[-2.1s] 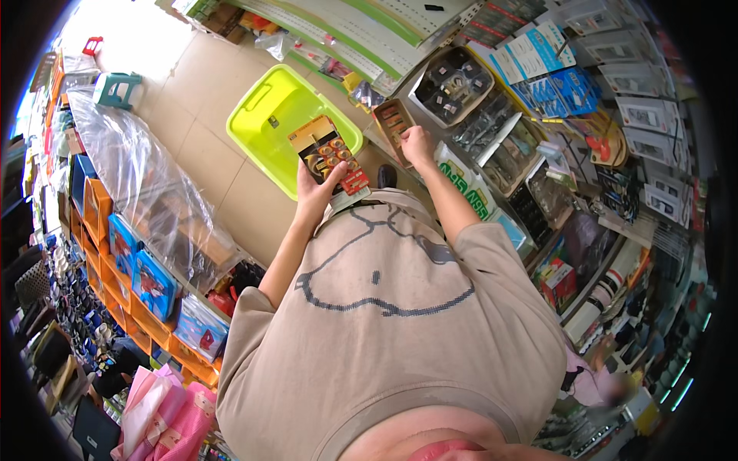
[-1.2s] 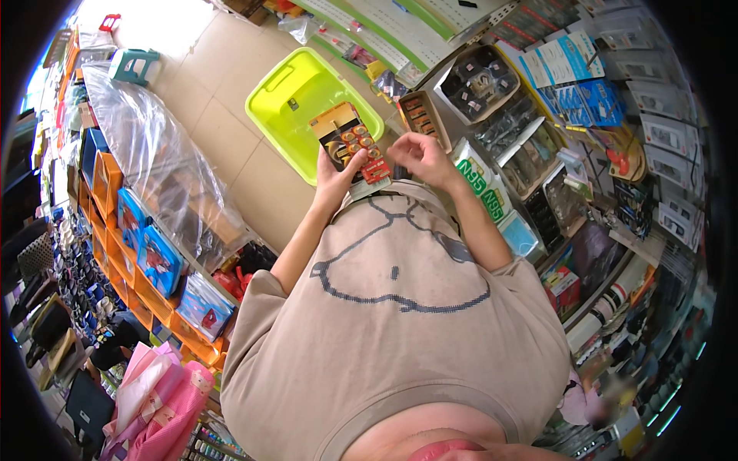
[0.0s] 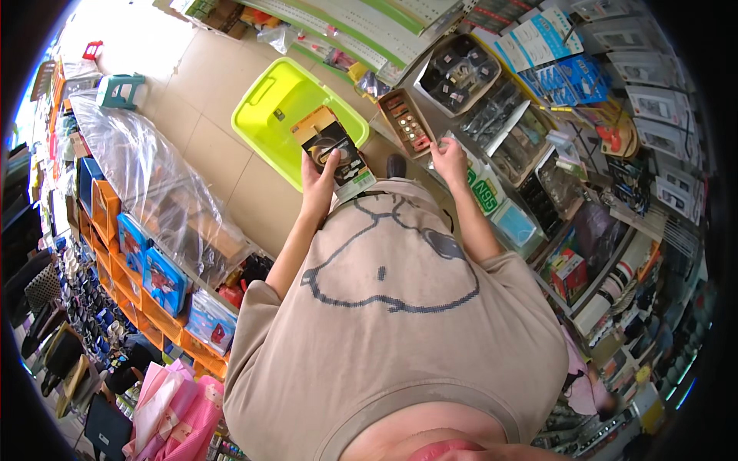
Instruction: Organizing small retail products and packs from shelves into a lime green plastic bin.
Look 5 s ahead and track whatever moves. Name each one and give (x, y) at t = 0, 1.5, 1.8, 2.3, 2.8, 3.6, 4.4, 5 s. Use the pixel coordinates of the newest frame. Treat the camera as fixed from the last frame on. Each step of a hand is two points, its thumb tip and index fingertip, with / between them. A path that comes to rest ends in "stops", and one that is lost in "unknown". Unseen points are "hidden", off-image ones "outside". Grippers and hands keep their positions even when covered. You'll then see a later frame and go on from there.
black and gold coin battery pack: (327, 143) (323, 145) (329, 146) (343, 142) (419, 110) (403, 116) stops
white-backed orange battery strip: (354, 182) (353, 180) (360, 179) (368, 179) (344, 170) (345, 173) (344, 176) (350, 176)
left hand: (337, 152)/(326, 140) (326, 156)/(323, 149) (340, 154)/(332, 147) (348, 152)/(336, 144) (339, 163)/(327, 157) (340, 169)/(328, 162) (337, 172)/(325, 163) (330, 172)/(332, 163)
right hand: (433, 143)/(438, 141) (435, 138)/(440, 130) (407, 142)/(408, 134) (374, 140)/(373, 135) (432, 117)/(432, 117) (410, 116)/(415, 113) (411, 122)/(420, 126) (352, 163)/(342, 158)

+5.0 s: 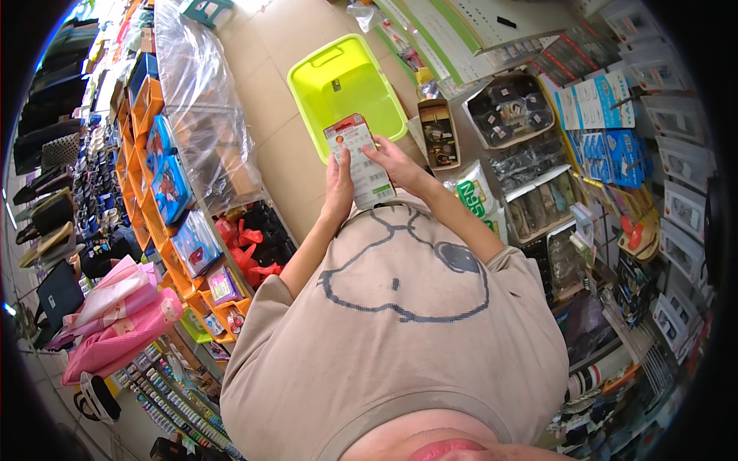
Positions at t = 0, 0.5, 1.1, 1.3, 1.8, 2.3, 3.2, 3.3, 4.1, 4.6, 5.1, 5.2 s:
white-backed orange battery strip: (361, 161) (375, 144) (400, 137) (404, 161) (393, 181) (389, 192) (434, 205) (448, 223) (494, 270) (487, 247) (478, 242) (477, 235)
tiny black battery packet: (336, 85) (336, 85) (336, 85) (336, 85) (336, 85) (335, 90) (362, 101) (382, 114) hidden hidden hidden hidden
left hand: (342, 150)/(350, 143) (359, 125)/(364, 122) (354, 115)/(355, 119) (350, 116)/(348, 119) (346, 103)/(336, 104) (345, 97)/(340, 98) (362, 115)/(362, 107) (381, 123)/(383, 114) (413, 166)/(425, 161) (421, 204)/(431, 197) (469, 225)/(479, 218) (467, 222)/(478, 212)
right hand: (366, 150)/(362, 143) (369, 139)/(370, 132) (398, 135)/(400, 129) (402, 158)/(406, 152) (390, 181)/(398, 178) (386, 189)/(395, 192) (431, 207)/(438, 196) (449, 223)/(456, 211) (495, 273)/(500, 258) (492, 249)/(495, 233) (485, 244)/(484, 227) (483, 238)/(484, 222)

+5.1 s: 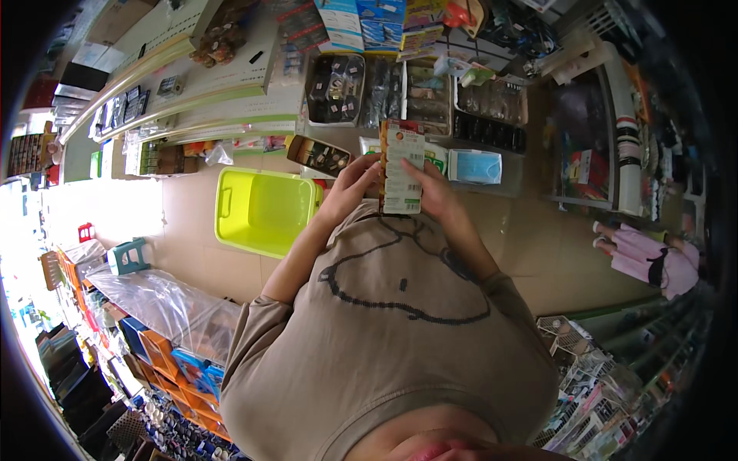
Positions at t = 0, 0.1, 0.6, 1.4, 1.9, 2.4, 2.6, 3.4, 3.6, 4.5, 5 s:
white-backed orange battery strip: (402, 168) (397, 166) (368, 162) (371, 159) (384, 152) (372, 140) (344, 146) (318, 152) (317, 153) (321, 155) (308, 157)
orange and red battery strip: hidden hidden (355, 134) (364, 149) (365, 145) (268, 140) (246, 148) (239, 169) (242, 167) (248, 165) (272, 157)
red coin-cell card with yellow circles: hidden hidden hidden hidden hidden hidden (260, 179) (255, 197) (256, 195) (260, 193) (242, 145)
left hand: (377, 167)/(383, 157) (375, 168)/(379, 156) (344, 162)/(347, 154) (351, 153)/(356, 148) (340, 145)/(345, 141) (245, 143)/(257, 135) (226, 154)/(236, 146) (219, 180)/(228, 170) (220, 176)/(230, 168) (225, 172)/(235, 164) (247, 161)/(260, 153)
right hand: (406, 163)/(395, 157) (400, 162)/(390, 155) (369, 155)/(365, 147) (372, 152)/(372, 141) (386, 147)/(388, 138) (386, 128)/(367, 127) (347, 136)/(342, 138) (327, 159)/(322, 148) (329, 162)/(324, 150) (324, 173)/(328, 168) (312, 151)/(311, 154)

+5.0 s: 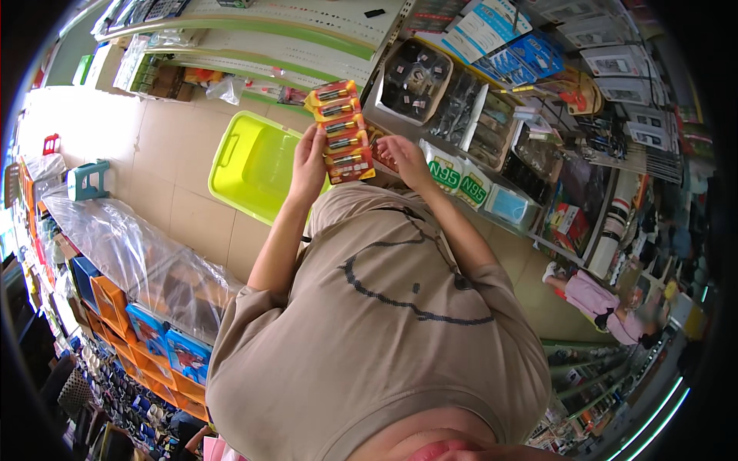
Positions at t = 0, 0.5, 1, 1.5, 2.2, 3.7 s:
orange and red battery strip: (344, 133) (388, 143) (415, 144) (371, 139) (378, 143) hidden
red coin-cell card with yellow circles: (316, 106) (360, 121) (296, 122) (301, 126) (308, 131) (380, 147)
left hand: (321, 129)/(334, 123) (360, 136)/(359, 136) (285, 123)/(288, 121) unknown
right hand: (389, 143)/(380, 142) (394, 150)/(390, 135) (428, 140)/(407, 137) (373, 155)/(373, 134) (377, 169)/(384, 155) (414, 176)/(412, 175)

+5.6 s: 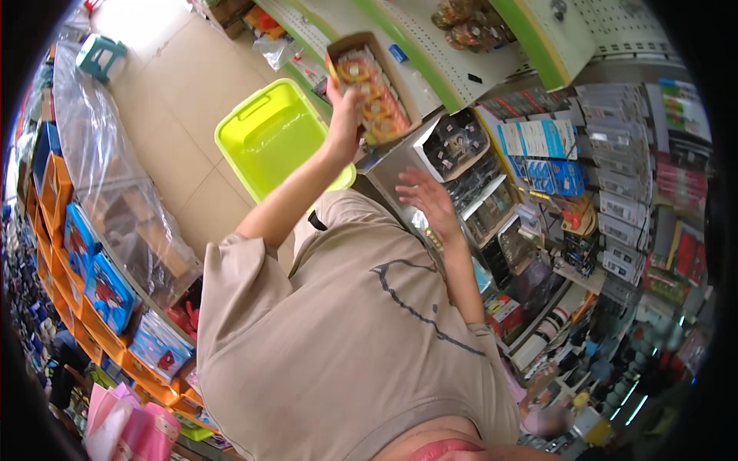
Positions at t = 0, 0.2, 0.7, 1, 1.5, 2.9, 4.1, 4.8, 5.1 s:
small open cardboard display box: (372, 90) (391, 18) hidden hidden hidden hidden hidden hidden hidden
red coin-cell card with yellow circles: (371, 97) (390, 18) hidden hidden hidden hidden hidden hidden hidden
left hand: (362, 97)/(345, 77) outside outside outside outside outside (356, 105)/(348, 85) (391, 222)/(393, 210) (327, 212)/(319, 200)
right hand: (419, 191)/(414, 168) (435, 203)/(428, 192) (455, 244)/(448, 236) (458, 251)/(451, 244) (461, 245)/(454, 238) (444, 262)/(438, 253) (429, 277)/(424, 275) (378, 329)/(379, 329) (432, 308)/(429, 306)

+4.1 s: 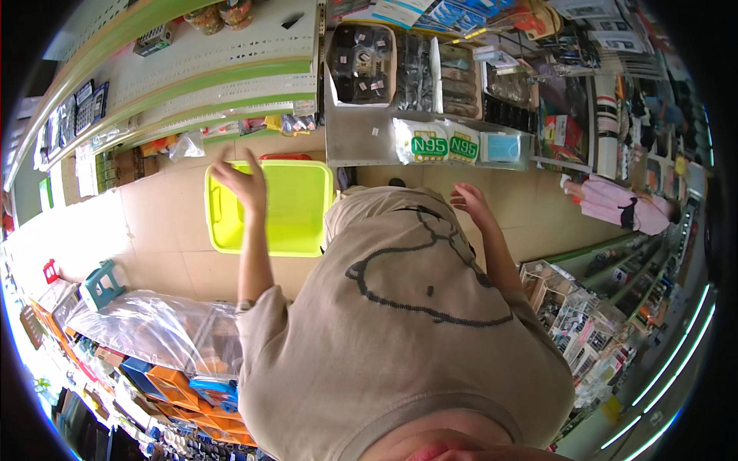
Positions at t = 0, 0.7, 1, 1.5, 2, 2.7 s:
left hand: (251, 149)/(228, 148) (384, 176)/(377, 164) (338, 210)/(325, 207) (347, 229)/(333, 227) (352, 274)/(340, 272) (332, 272)/(323, 269)
right hand: (459, 186)/(454, 186) (465, 248)/(466, 246) (488, 202)/(485, 202) (607, 365)/(617, 366) unknown

